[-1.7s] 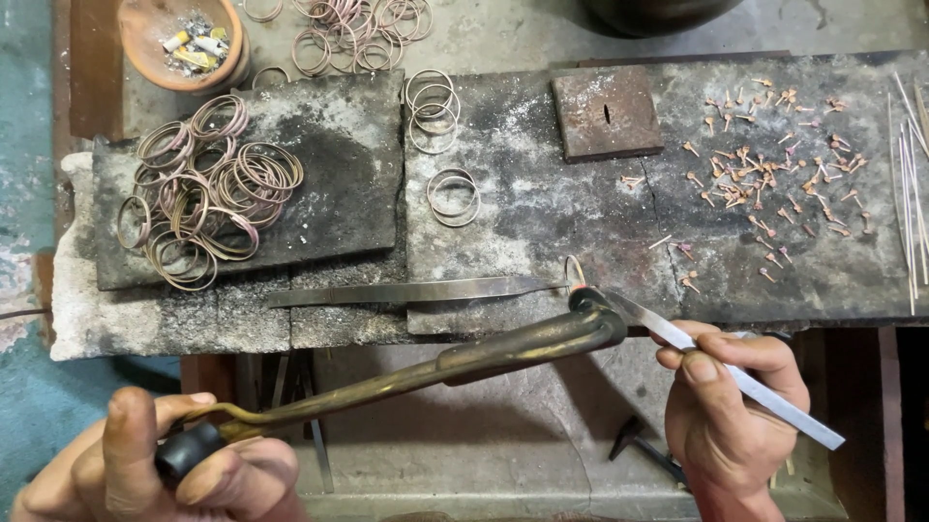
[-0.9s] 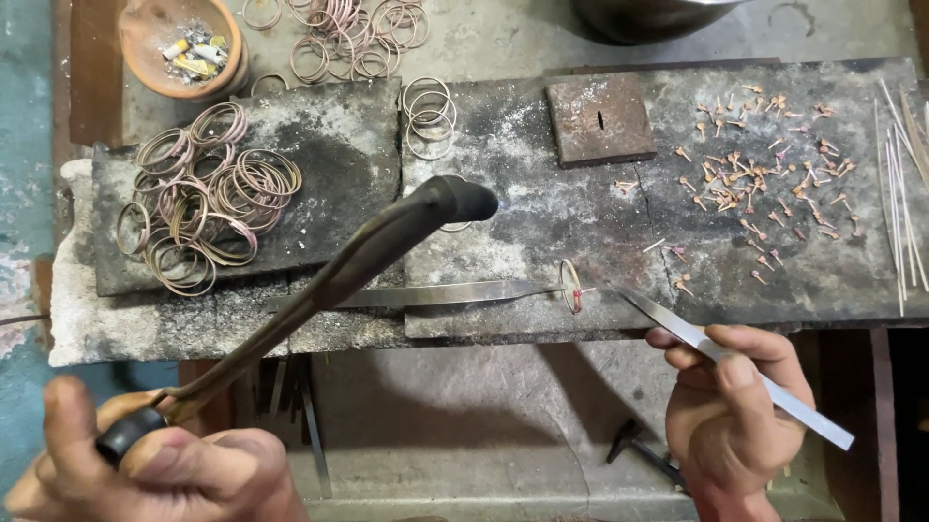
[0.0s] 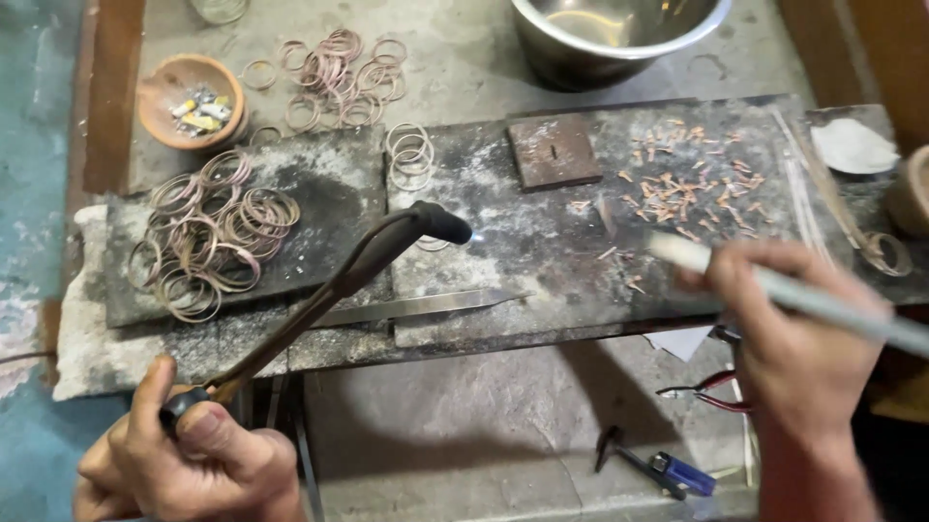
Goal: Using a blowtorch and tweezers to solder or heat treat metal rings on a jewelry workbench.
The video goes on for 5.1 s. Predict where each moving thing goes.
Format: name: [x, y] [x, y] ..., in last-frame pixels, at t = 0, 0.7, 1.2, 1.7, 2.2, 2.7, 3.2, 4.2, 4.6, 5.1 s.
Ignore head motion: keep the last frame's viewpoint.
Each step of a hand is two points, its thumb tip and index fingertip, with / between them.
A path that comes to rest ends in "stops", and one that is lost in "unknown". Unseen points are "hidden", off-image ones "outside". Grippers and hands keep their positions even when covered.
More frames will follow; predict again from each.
brass blowtorch: [312, 312] [315, 305] [280, 291] [297, 288] [442, 195] [522, 202] [525, 188] [473, 161] [533, 196] [526, 192]
long steel tweezers: [784, 290] [832, 306] [612, 311] [630, 251] [689, 363] [671, 380] [629, 343] [674, 350] [659, 335] [668, 332]
metal ring band: [429, 226] [429, 226] [429, 226] [429, 226] [548, 278] [549, 275] [529, 288] [529, 290] [527, 294] [536, 290]
left hand: [190, 419]/[163, 364] [209, 414]/[162, 369] [198, 399]/[162, 372] [189, 394]/[147, 379] [354, 311]/[345, 286] [427, 319]/[420, 284] [422, 320]/[414, 279] [408, 322]/[367, 290] [426, 317]/[416, 278] [426, 318]/[417, 278]
right hand: [713, 251]/[716, 248] [769, 236]/[791, 231] [570, 289]/[578, 269] [578, 262]/[573, 224] [633, 340]/[636, 310] [620, 354]/[625, 341] [641, 353]/[631, 332] [656, 345]/[656, 327] [639, 329]/[636, 321] [653, 324]/[644, 321]

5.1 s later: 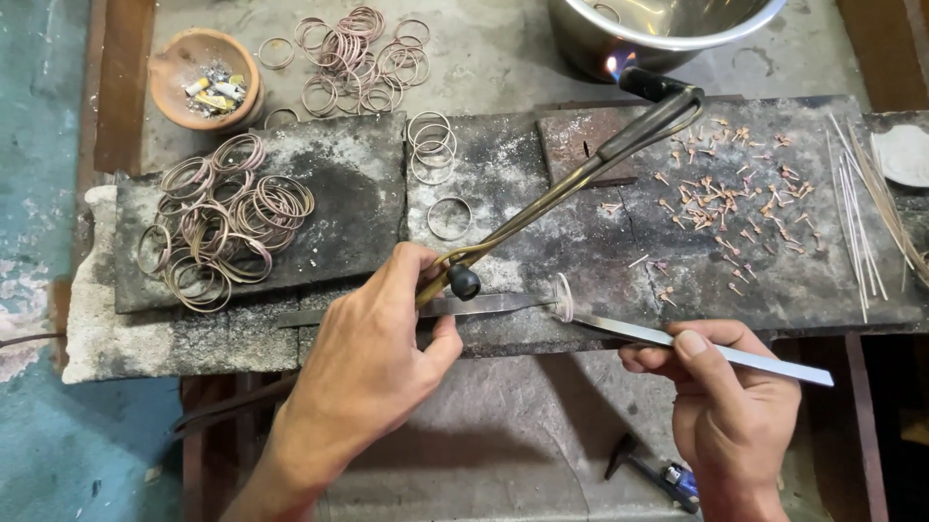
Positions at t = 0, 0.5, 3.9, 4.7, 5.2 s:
brass blowtorch: [559, 193] [561, 194] [291, 308] [324, 314] [322, 321]
long steel tweezers: [701, 348] [696, 336] outside outside outside
left hand: [446, 320]/[439, 279] [446, 322]/[439, 282] [197, 397]/[185, 368] [213, 400]/[201, 366] [216, 407]/[202, 371]
right hand: [685, 338]/[675, 334] [672, 324]/[666, 323] outside unknown

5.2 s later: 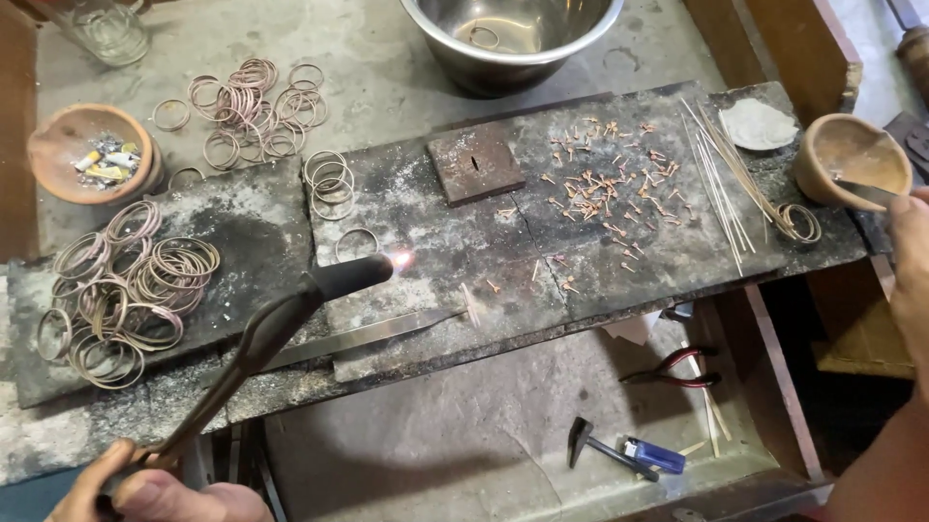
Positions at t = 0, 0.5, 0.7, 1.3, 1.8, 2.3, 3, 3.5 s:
brass blowtorch: [239, 370] [258, 375] [273, 376] [262, 362] [249, 362] [255, 361] [257, 362] [238, 374]
long steel tweezers: [883, 196] [796, 255] [684, 341] [693, 323] [660, 300] [638, 327] [664, 327] [704, 321]
left hand: [124, 478]/[115, 444] [139, 469]/[127, 434] [138, 482]/[136, 438] [136, 475]/[136, 498] [134, 493]/[129, 481] [135, 477]/[117, 463] [122, 465]/[108, 438] [122, 496]/[131, 480]
right hand: [911, 198]/[889, 208] [789, 304]/[789, 317] [627, 337]/[631, 322] [668, 305]/[676, 301] [628, 283]/[637, 266] [604, 318]/[605, 305] [633, 325]/[642, 302] [682, 312]/[693, 302]

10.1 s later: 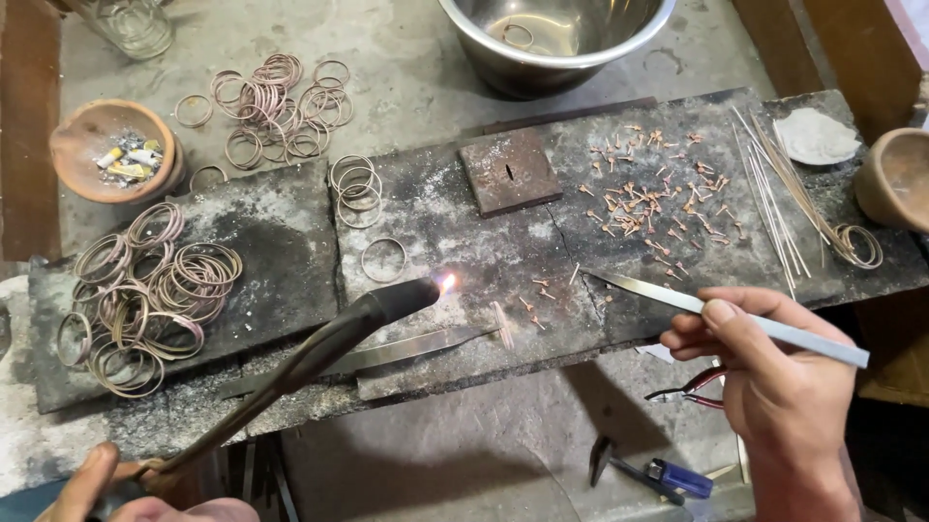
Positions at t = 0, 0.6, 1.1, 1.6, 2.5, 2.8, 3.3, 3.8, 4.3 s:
brass blowtorch: hidden [272, 413] [336, 427] [350, 436] [348, 450] stops
long steel tweezers: [726, 315] [665, 368] [677, 387] [667, 375] stops
right hand: [712, 304]/[705, 297] [659, 379]/[668, 353] [655, 378]/[666, 374] [663, 393]/[673, 372] [657, 396]/[669, 378] stops

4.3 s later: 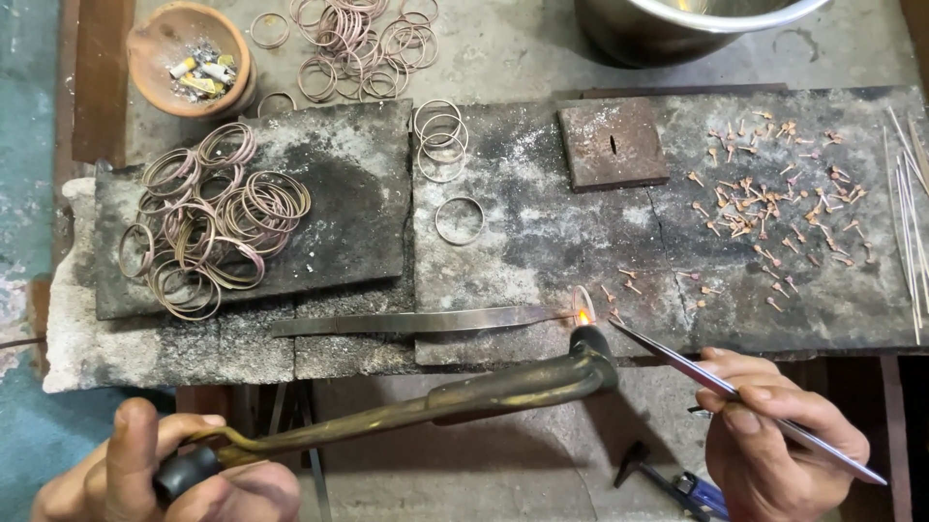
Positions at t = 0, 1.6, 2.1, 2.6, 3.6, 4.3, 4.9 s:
brass blowtorch: [404, 413] [313, 343] [317, 345] [321, 347] [319, 357] [399, 400] [413, 377]
long steel tweezers: [748, 402] [813, 385] [833, 412] [783, 437] [789, 406] [727, 428] [760, 430]
left hand: [229, 452]/[216, 457] [230, 446]/[77, 405] unknown
right hand: [735, 420]/[753, 400] [784, 364]/[786, 353] [821, 379]/[818, 374] [747, 416]/[747, 396] [755, 395]/[764, 383] [714, 415]/[718, 398] [734, 413]/[735, 388]

